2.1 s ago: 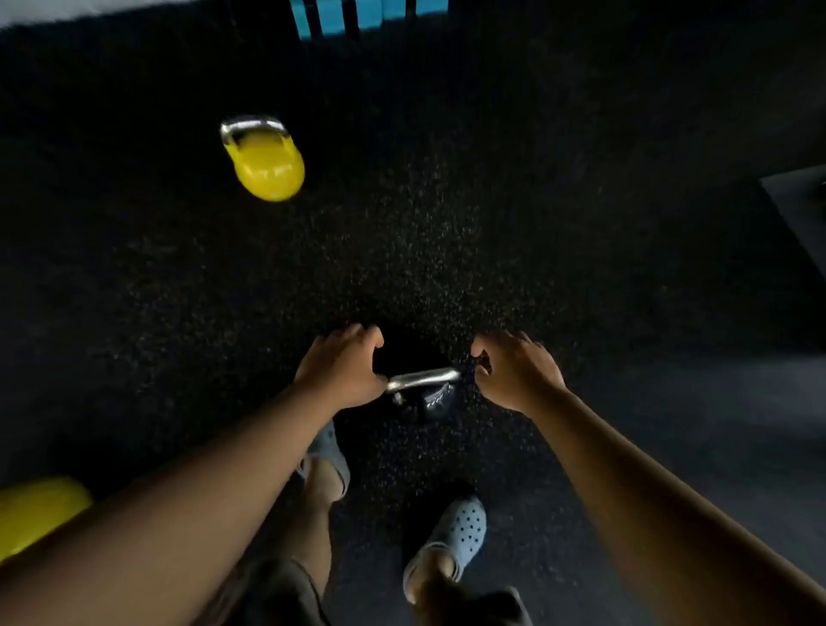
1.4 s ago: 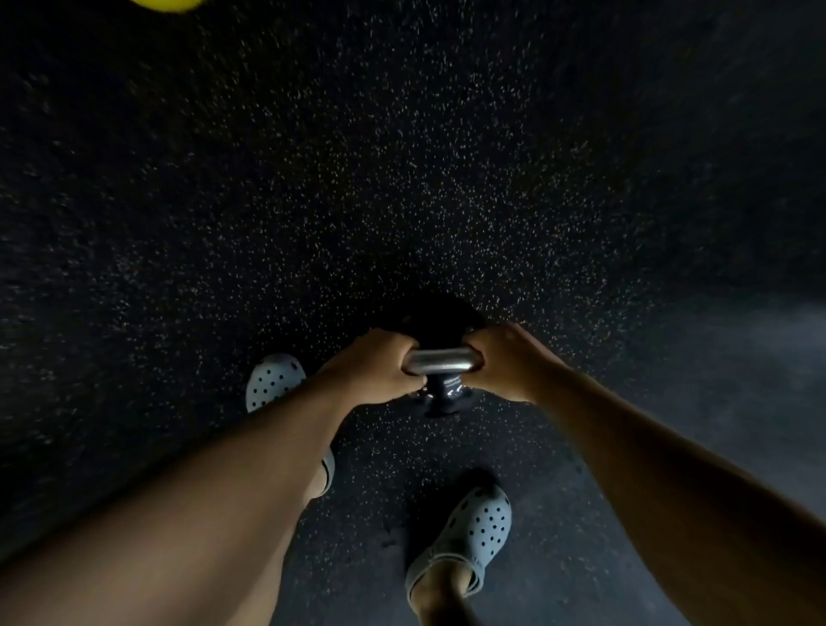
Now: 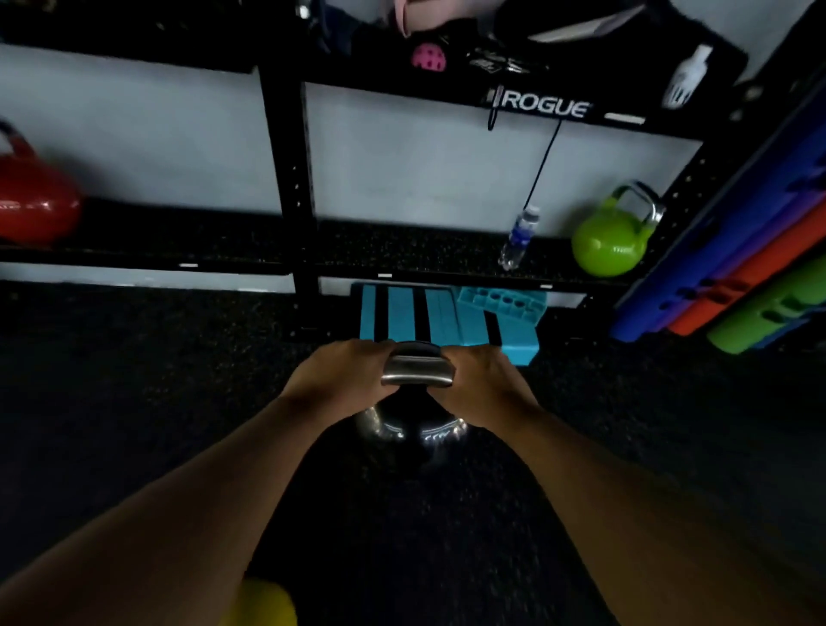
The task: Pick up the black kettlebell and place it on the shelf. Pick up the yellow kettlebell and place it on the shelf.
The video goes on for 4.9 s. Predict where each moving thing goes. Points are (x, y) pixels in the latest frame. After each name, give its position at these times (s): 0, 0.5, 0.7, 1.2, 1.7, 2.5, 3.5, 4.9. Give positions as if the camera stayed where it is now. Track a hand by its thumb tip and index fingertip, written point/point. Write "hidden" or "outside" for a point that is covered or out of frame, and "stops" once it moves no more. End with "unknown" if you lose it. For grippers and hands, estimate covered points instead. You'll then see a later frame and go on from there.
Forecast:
black kettlebell: (413, 416) (404, 262) (402, 241) (390, 215) (391, 217) (385, 213) stops
yellow kettlebell: (262, 604) (262, 604) (262, 604) (262, 604) (262, 604) (262, 604) outside (149, 307)
left hand: (398, 371)/(396, 356) (394, 229)/(388, 216) (392, 207)/(387, 194) (381, 183)/(379, 174) (386, 180)/(385, 169) (176, 357)/(174, 338) outside (104, 276)/(89, 274)
right hand: (423, 376)/(426, 358) (414, 229)/(411, 216) (411, 208)/(410, 197) (406, 188)/(406, 177) (408, 184)/(410, 178) (242, 310)/(223, 290) outside (142, 274)/(160, 269)

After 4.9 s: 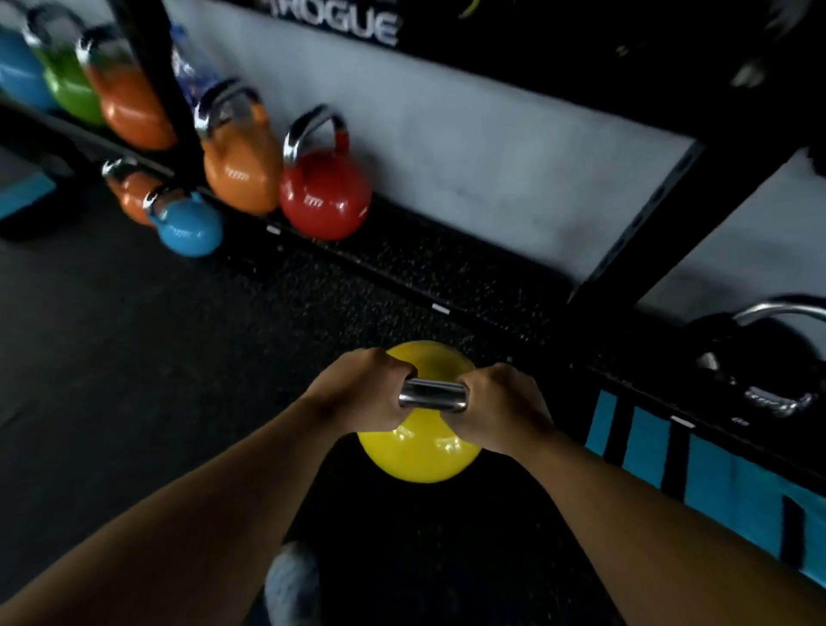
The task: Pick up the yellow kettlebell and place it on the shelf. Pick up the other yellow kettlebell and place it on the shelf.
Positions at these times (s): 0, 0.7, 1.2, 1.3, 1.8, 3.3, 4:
yellow kettlebell: (421, 413) (501, 260) stops
left hand: (407, 399)/(395, 397) (496, 225)/(500, 217) (509, 207)/(515, 200) (507, 208)/(513, 200) (438, 208)/(446, 180) unknown
right hand: (445, 409)/(462, 398) (526, 239)/(535, 234) (546, 219)/(553, 210) (546, 221)/(553, 212) (497, 208)/(494, 187) unknown

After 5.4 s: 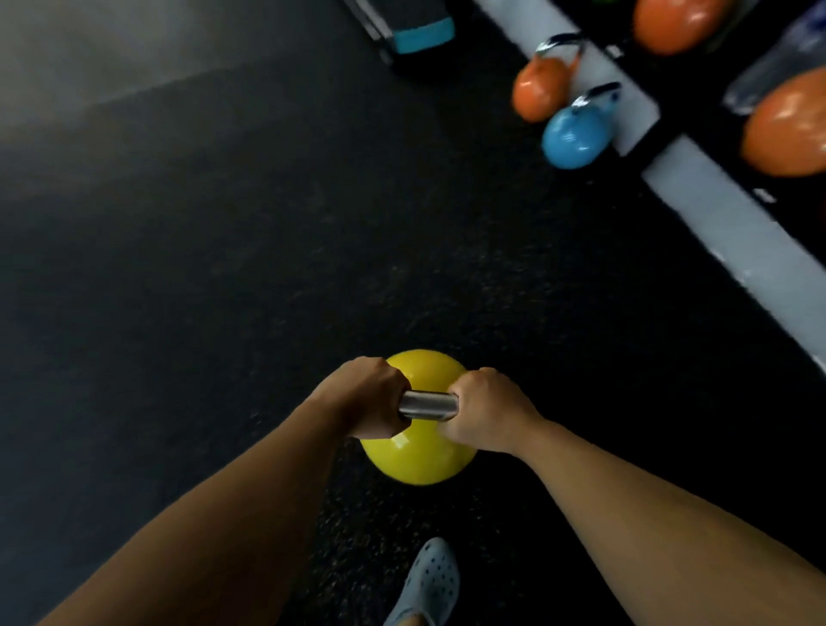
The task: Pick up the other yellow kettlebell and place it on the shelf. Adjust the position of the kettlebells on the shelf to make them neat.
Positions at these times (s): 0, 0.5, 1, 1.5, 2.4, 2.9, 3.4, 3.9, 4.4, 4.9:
yellow kettlebell: (421, 418) (643, 325) outside outside outside outside outside stops
left hand: (403, 417)/(402, 410) (690, 275)/(680, 273) outside outside outside outside outside outside outside outside
right hand: (440, 422)/(465, 419) (728, 304)/(751, 304) outside outside outside outside outside outside outside outside

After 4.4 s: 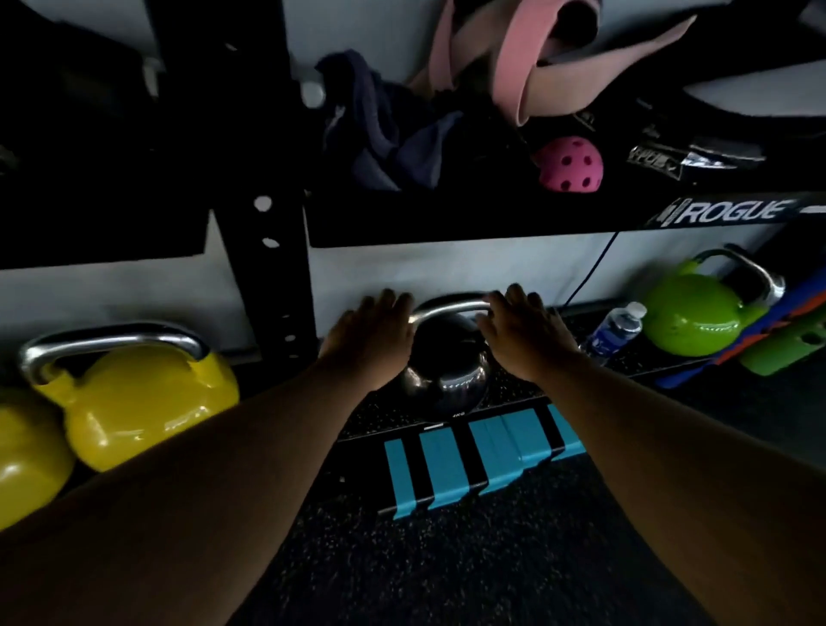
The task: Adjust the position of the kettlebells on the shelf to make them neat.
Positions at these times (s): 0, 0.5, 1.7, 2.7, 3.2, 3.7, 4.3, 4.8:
black kettlebell: (445, 361) (450, 365) (433, 368) (428, 364) (428, 364) (427, 363) (423, 353) (423, 353)
left hand: (415, 322)/(408, 303) (454, 302)/(448, 288) (432, 283)/(412, 272) (425, 282)/(412, 272) (430, 280)/(415, 266) (436, 289)/(423, 268) (394, 359)/(399, 348) (206, 378)/(214, 367)
right hand: (478, 318)/(487, 301) (470, 302)/(471, 291) (477, 308)/(459, 296) (463, 310)/(451, 292) (465, 309)/(453, 290) (458, 303)/(442, 300) (442, 318)/(438, 295) (307, 375)/(307, 370)

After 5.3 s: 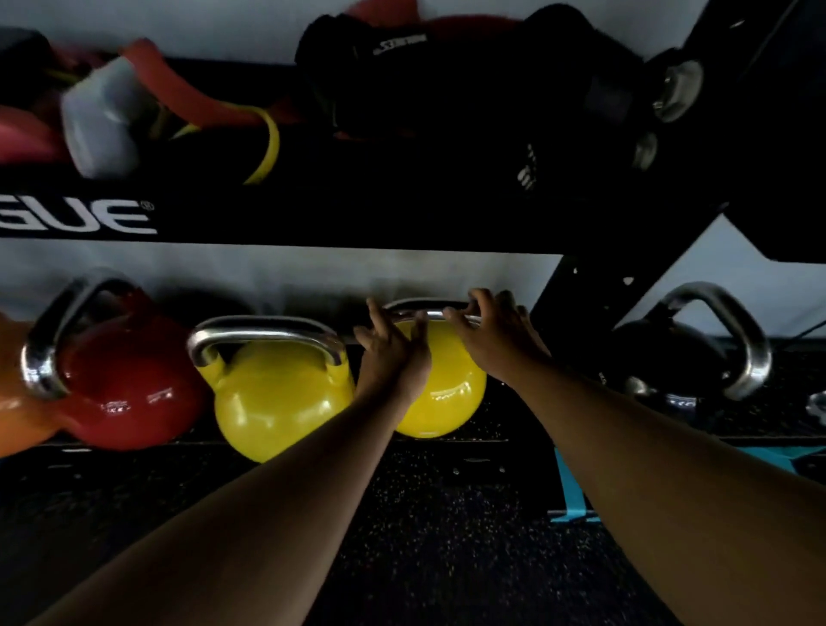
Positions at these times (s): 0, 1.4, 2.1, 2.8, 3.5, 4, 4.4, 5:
yellow kettlebell: (281, 394) (281, 394) (281, 394) (281, 394) (281, 394) (281, 394) (314, 399) (313, 391)
left hand: (422, 311)/(374, 298) (424, 285)/(417, 271) (422, 282)/(419, 272) (420, 281)/(420, 272) (409, 298)/(419, 279) (260, 318)/(254, 298) (231, 323)/(221, 312) (253, 310)/(253, 289)
right hand: (449, 315)/(471, 303) (459, 314)/(448, 296) (454, 315)/(450, 294) (449, 316)/(444, 295) (447, 308)/(455, 287) (311, 330)/(330, 296) (259, 327)/(292, 333) (252, 356)/(270, 322)

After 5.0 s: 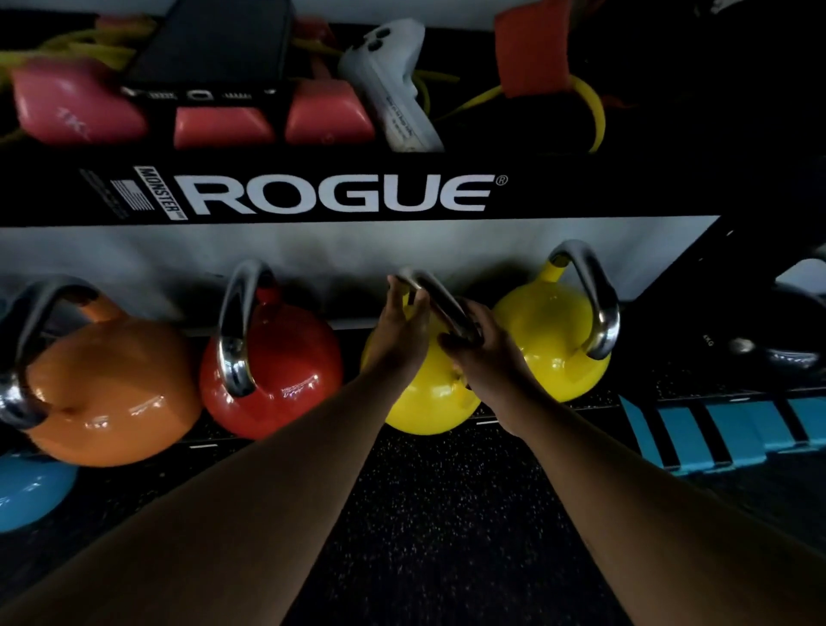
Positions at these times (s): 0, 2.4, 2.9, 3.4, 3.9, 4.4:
yellow kettlebell: (426, 372) (414, 358) stops
right hand: (440, 336)/(445, 302) (400, 344)/(438, 276) (399, 345)/(436, 273) (399, 344)/(437, 273) (400, 347)/(440, 273) (411, 337)/(434, 278)

